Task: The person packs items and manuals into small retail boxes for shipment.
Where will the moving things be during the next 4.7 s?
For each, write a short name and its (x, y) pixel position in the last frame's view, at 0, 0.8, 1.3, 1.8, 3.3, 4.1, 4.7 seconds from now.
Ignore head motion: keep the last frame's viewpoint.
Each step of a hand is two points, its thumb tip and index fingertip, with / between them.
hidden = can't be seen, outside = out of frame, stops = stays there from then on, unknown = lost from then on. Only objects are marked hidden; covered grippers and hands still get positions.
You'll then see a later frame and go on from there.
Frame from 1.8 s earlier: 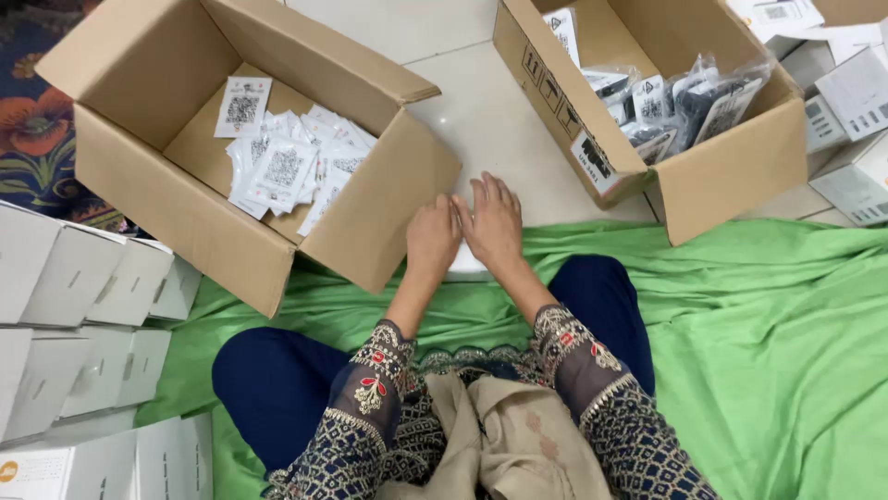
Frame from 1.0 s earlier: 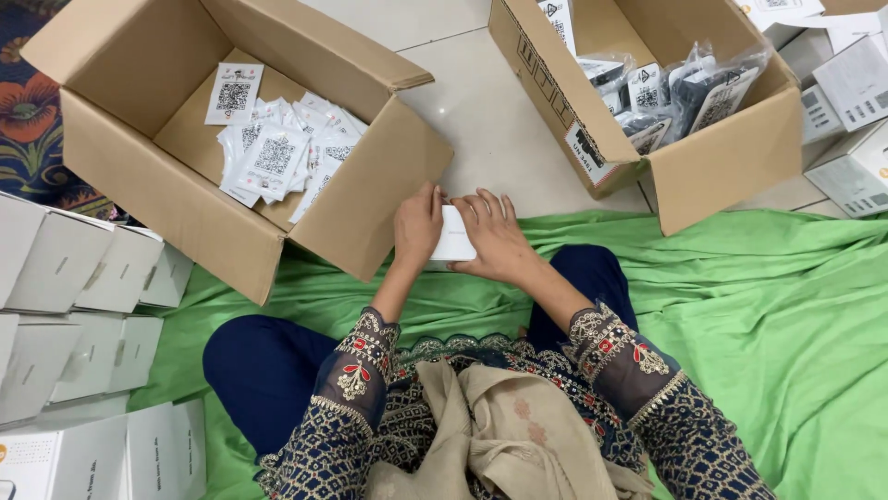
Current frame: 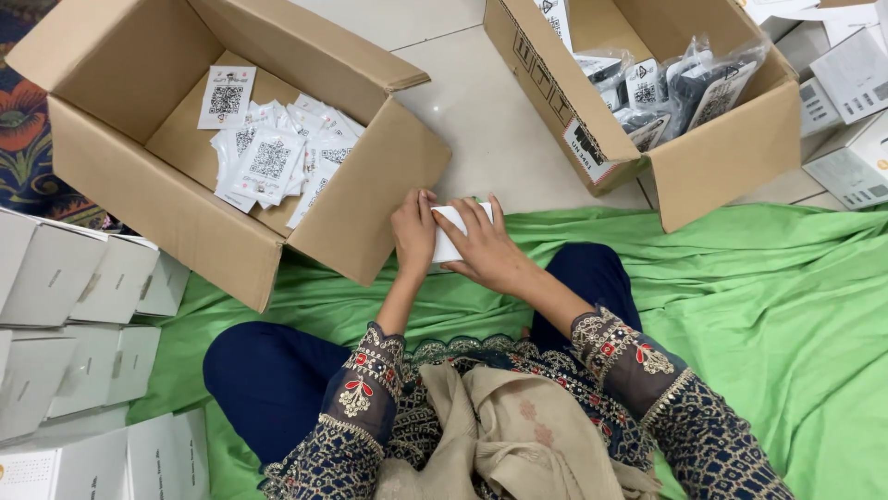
white JioVoiceBox retail box: (458, 232) (445, 262) (393, 184) (57, 420) hidden hidden hidden
white retail box with printed icons and open lid: hidden hidden hidden hidden outside outside (854, 339)
left hand: (423, 193)/(430, 197) (404, 236)/(422, 241) (322, 252)/(298, 147) outside (795, 263)/(801, 213) outside/(879, 476) outside/(853, 446)
right hand: (445, 270)/(434, 214) (478, 225)/(470, 219) (486, 168)/(436, 147) (121, 408)/(145, 366) (861, 330)/outside outside outside

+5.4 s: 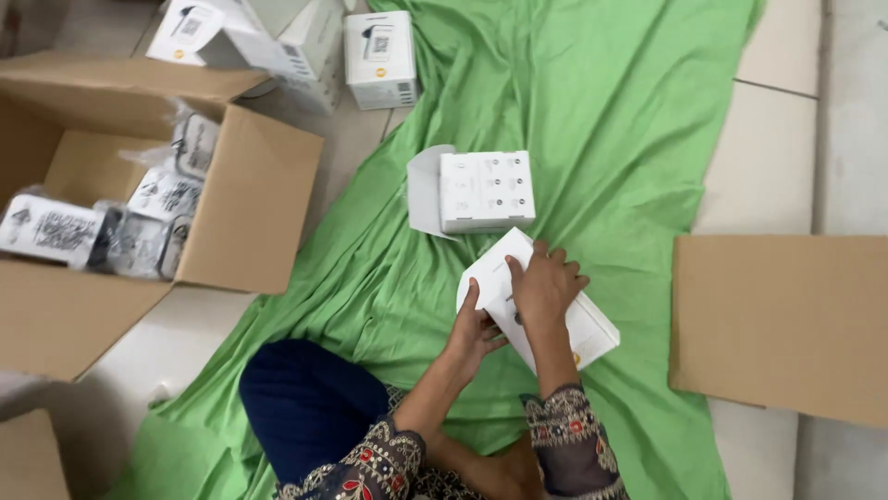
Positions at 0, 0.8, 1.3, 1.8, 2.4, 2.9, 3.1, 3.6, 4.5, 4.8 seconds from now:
white JioVoiceBox retail box: (541, 308) outside outside outside outside outside outside outside outside outside
plastic-wrapped QR speaker device: hidden (159, 248) (159, 248) (159, 248) (159, 248) (159, 248) (159, 248) (159, 248) (159, 248) (150, 264)
left hand: (470, 282)/(506, 309) outside (139, 499)/(140, 461) outside outside outside outside outside outside (24, 323)/(7, 299)
right hand: (511, 261)/(540, 247) outside outside outside outside outside outside (157, 499)/outside outside (115, 290)/(66, 278)

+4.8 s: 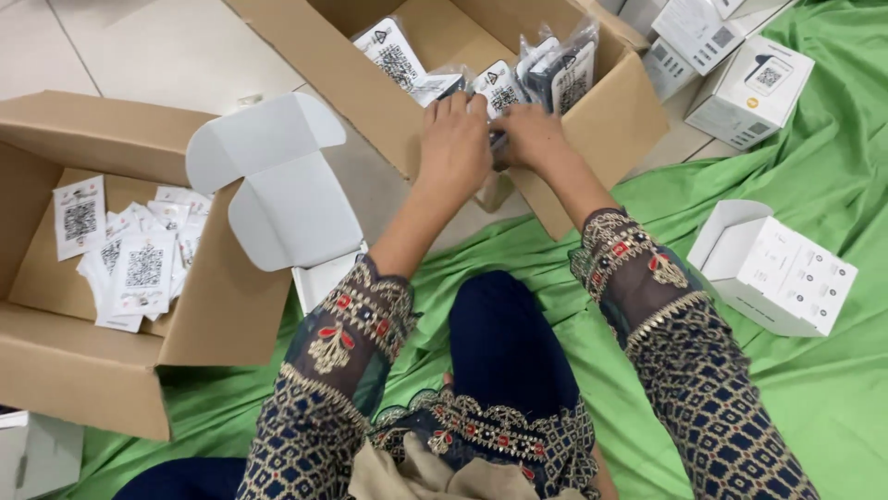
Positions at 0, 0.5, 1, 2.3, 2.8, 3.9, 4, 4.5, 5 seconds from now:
white JioVoiceBox retail box: (330, 278) (330, 278) (330, 278) (330, 278) (330, 278) (361, 305) (362, 307) (357, 299) (355, 303)
plastic-wrapped QR speaker device: (497, 142) (499, 141) (458, 133) (369, 316) (342, 301) (359, 307) (361, 309) (356, 301) (353, 305)
left hand: (480, 128)/(483, 104) (489, 145)/(468, 111) (448, 179)/(403, 127) (345, 294)/(351, 276) (304, 284)/(306, 269) (351, 304)/(336, 286) (352, 310)/(336, 290) (357, 349)/(337, 282) (357, 353)/(338, 284)
right hand: (503, 145)/(485, 115) (498, 149)/(491, 127) (472, 96)/(472, 74) (357, 242)/(348, 220) (365, 238)/(356, 254) (360, 322)/(385, 255) (380, 341)/(384, 270) (389, 344)/(366, 277) (392, 332)/(351, 269)

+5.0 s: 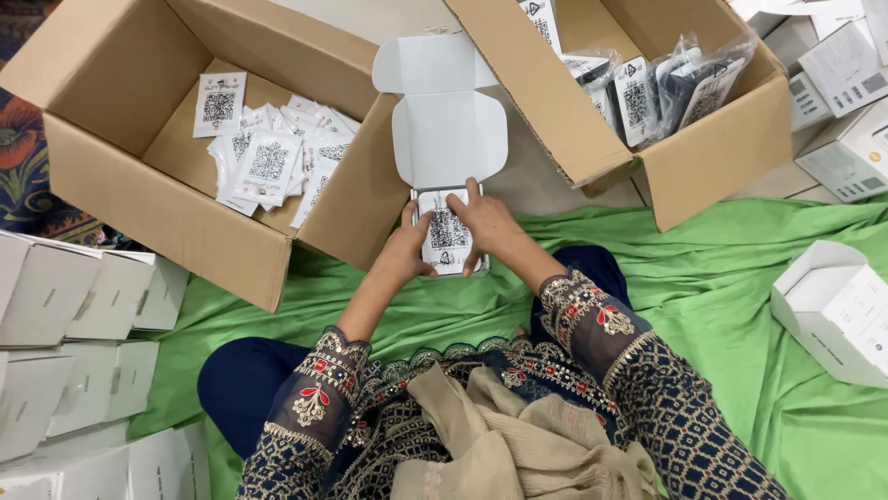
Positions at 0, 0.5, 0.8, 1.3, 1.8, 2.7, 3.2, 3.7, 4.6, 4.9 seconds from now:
white QR code card: (269, 162) (269, 162) (269, 162) (287, 157) (279, 101) (442, 169) (443, 172) (444, 176) (441, 175) (448, 178)
left hand: (431, 281)/(431, 213) (413, 221)/(416, 204) (291, 183)/(283, 161) (308, 184)/(266, 137) (264, 121)/(256, 104) (408, 173)/(407, 169) (404, 181)/(411, 163) (405, 190)/(415, 171) (409, 190)/(415, 178) (411, 192)/(421, 178)
right hand: (472, 269)/(451, 200) (463, 227)/(451, 204) (316, 197)/(320, 190) (342, 203)/(348, 199) (296, 146)/(309, 102) (466, 178)/(465, 165) (467, 177)/(469, 174) stops

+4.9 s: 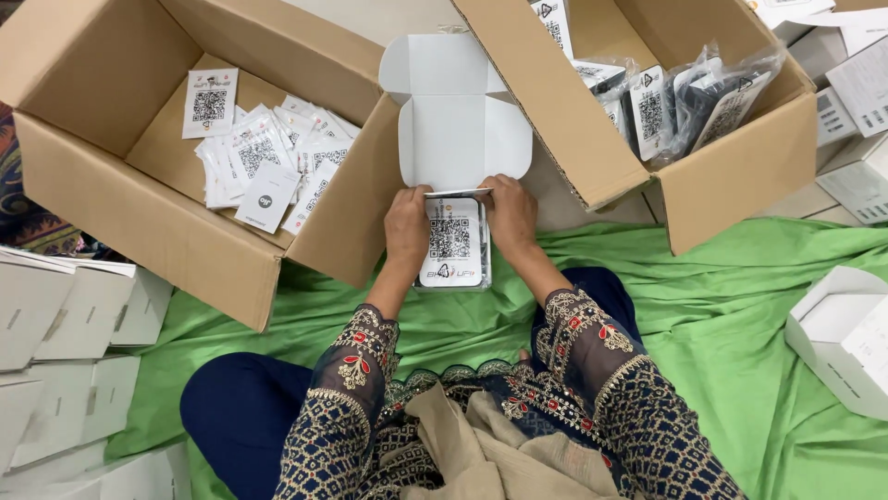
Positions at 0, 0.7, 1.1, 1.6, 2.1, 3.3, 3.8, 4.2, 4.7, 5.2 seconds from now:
white JioVoiceBox retail box: (452, 242) (452, 242) (451, 245) (454, 272) (457, 277) stops
left hand: (417, 206)/(428, 191) (422, 184)/(416, 176) (387, 169)/(417, 163) (399, 231)/(414, 215) (408, 230)/(416, 212) (418, 244)/(427, 220) (416, 239)/(425, 218) (413, 242)/(422, 218) (414, 249)/(426, 222) (379, 292)/(426, 261)
right hand: (479, 195)/(482, 191) (469, 183)/(479, 176) (506, 183)/(497, 174) (491, 226)/(477, 208) (510, 211)/(481, 214) (499, 292)/(491, 221) (506, 280)/(493, 220) (498, 282)/(492, 219) (495, 281)/(490, 224) (522, 274)/(480, 252)

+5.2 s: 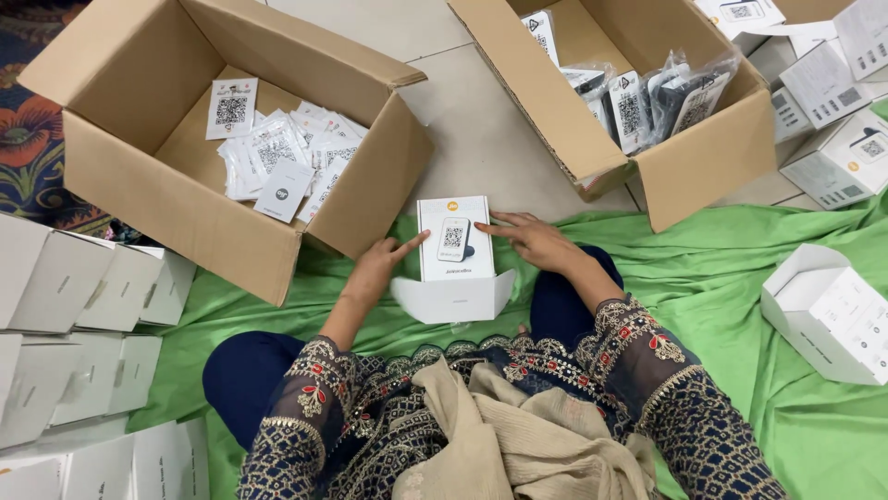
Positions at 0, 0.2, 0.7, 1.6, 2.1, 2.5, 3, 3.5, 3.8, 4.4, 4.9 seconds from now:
white JioVoiceBox retail box: (455, 247) (455, 243) (459, 251) (462, 240) (460, 222) (461, 227) (465, 230) (477, 252) (420, 200) (111, 305) (17, 471)
left hand: (381, 264)/(426, 233) (384, 263)/(425, 229) (448, 277)/(420, 230) (420, 186)/(418, 193) (425, 173)/(425, 174) (433, 212)/(437, 188) (435, 230)/(425, 202) (434, 236)/(449, 246) (338, 173)/(383, 164) outside outside
right hand: (515, 246)/(476, 225) (480, 261)/(476, 222) (474, 281)/(480, 231) (499, 177)/(472, 221) (498, 165)/(478, 176) (483, 205)/(478, 189) (484, 219)/(483, 199) (516, 227)/(489, 234) (492, 162)/(489, 116) (210, 203)/(154, 209) (137, 344)/(131, 346)

